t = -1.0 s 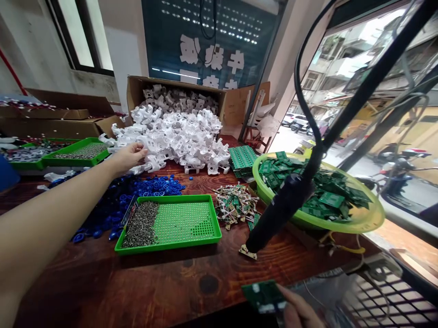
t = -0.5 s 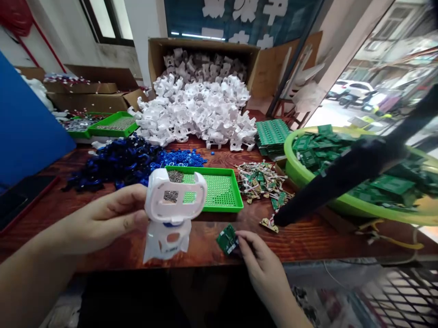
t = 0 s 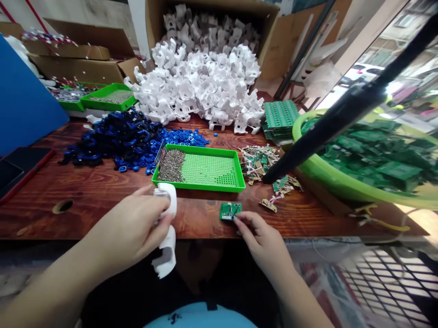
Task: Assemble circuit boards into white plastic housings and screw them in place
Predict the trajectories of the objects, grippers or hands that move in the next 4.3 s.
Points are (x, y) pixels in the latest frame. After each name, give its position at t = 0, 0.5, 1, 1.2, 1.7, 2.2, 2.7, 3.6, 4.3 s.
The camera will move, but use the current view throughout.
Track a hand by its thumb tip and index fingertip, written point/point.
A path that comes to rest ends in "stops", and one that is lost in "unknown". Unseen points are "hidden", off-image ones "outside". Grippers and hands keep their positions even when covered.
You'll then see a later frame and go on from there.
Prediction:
white plastic housing: (190, 204) (199, 218) (195, 221) (197, 220) (198, 225) (200, 254) (208, 278) (201, 278) (202, 278)
small green circuit board: (231, 212) (235, 214) (200, 200) (196, 200) (197, 206) (203, 233) (215, 253) (205, 253) (204, 251)
right hand: (238, 222)/(235, 219) (247, 224)/(244, 224) (212, 205)/(210, 206) (206, 205)/(205, 207) (208, 213)/(206, 215) (219, 245)/(217, 244) (235, 269)/(230, 268) (228, 262)/(235, 242) (218, 253)/(219, 245)

